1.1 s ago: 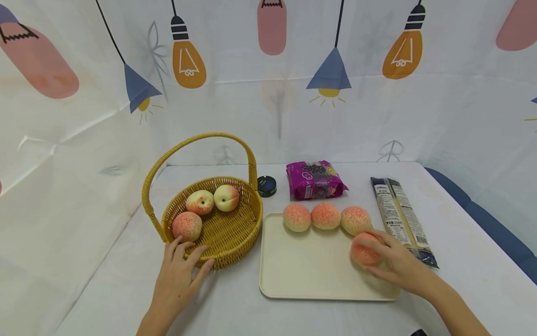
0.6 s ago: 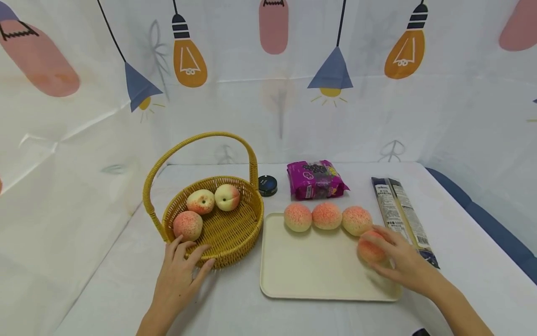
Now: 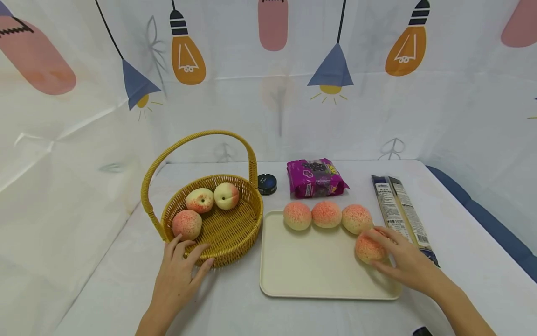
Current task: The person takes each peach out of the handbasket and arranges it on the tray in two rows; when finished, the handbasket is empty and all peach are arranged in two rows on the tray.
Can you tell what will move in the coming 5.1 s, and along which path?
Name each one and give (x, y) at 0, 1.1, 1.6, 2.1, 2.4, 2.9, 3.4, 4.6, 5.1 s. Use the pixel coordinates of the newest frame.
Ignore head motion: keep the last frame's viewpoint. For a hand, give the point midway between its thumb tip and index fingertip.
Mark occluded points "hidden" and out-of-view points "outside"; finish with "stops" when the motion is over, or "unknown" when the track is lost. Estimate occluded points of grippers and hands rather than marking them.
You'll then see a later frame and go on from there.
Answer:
pale yellow and pink peach: (226, 196) (226, 196) (226, 196) (226, 196) (226, 196) (226, 196) (226, 197) (226, 204) (225, 207)
right hand: (372, 251) (326, 218) (291, 211) (264, 209) (249, 203) (231, 199) (224, 199) (223, 216) (218, 204)

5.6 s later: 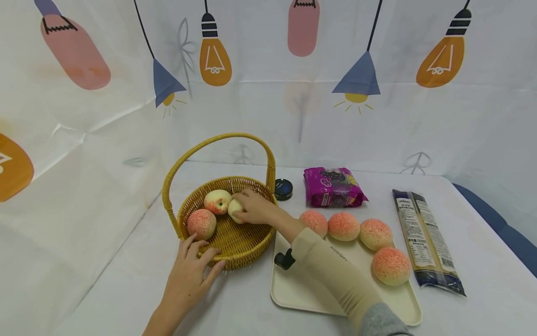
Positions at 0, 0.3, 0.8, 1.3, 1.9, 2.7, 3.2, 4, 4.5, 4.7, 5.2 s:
pale yellow and pink peach: (240, 210) (240, 210) (241, 211) (240, 209) (250, 208) (276, 208) (293, 214) (329, 229) (349, 246) (353, 252) (358, 258)
right hand: (231, 207) (229, 212) (230, 221) (232, 219) (243, 217) (268, 218) (286, 225) (323, 238) (344, 257) (348, 264) (352, 269)

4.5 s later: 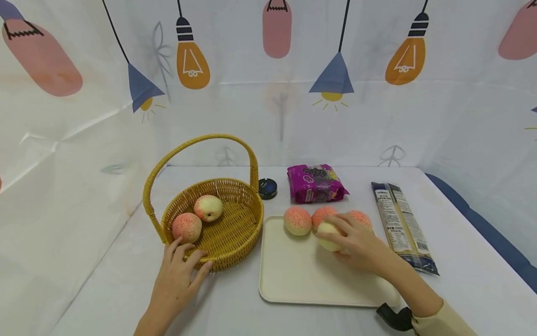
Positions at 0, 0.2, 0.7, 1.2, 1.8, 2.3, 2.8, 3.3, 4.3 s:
pale yellow and pink peach: (331, 236) (335, 242) (340, 247) stops
right hand: (328, 248) (332, 255) (336, 260) (331, 254) (302, 242) (274, 232) (247, 224) (226, 219) (205, 224)

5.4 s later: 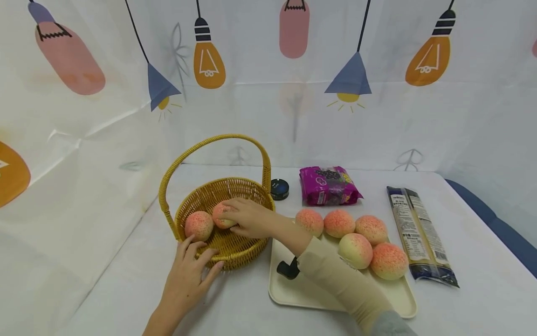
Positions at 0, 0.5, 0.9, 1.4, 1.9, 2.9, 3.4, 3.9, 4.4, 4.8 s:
pink and yellow peach: (225, 215) (221, 214) (223, 217) (224, 216) (228, 221) (234, 214) (239, 213) (250, 209) (273, 209) (290, 214)
right hand: (223, 226) (211, 220) (214, 224) (214, 224) (217, 229) (225, 223) (230, 224) (241, 220) (265, 220) (282, 223)

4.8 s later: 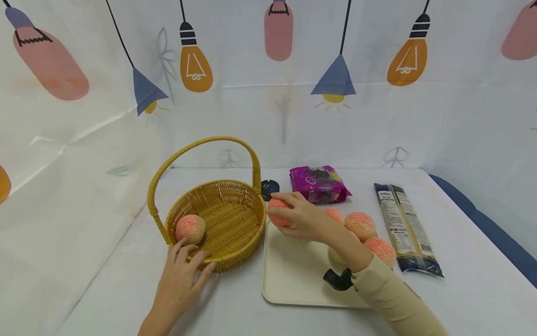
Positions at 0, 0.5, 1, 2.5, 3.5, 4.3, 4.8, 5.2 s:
pink and yellow peach: (281, 213) (300, 223) (309, 233) (314, 247) stops
right hand: (273, 223) (294, 233) (303, 243) (311, 265) (308, 259) (272, 248) (245, 241) (227, 238)

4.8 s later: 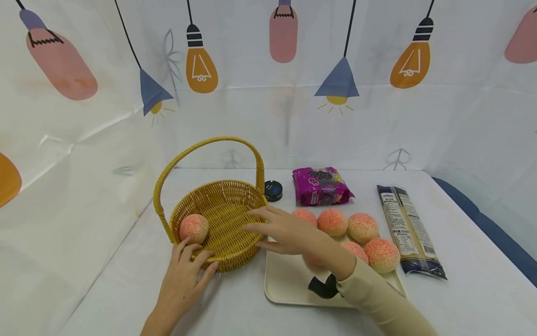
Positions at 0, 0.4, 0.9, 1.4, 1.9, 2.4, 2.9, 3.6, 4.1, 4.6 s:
speckled pink peach: (194, 229) (194, 229) (194, 229) (194, 228) (194, 228) (204, 227) (209, 225) (194, 230) (196, 230) (202, 230)
right hand: (249, 240) (231, 237) (214, 236) (198, 241) (198, 247) (218, 239) (220, 227) (185, 243) (185, 242) (192, 244)

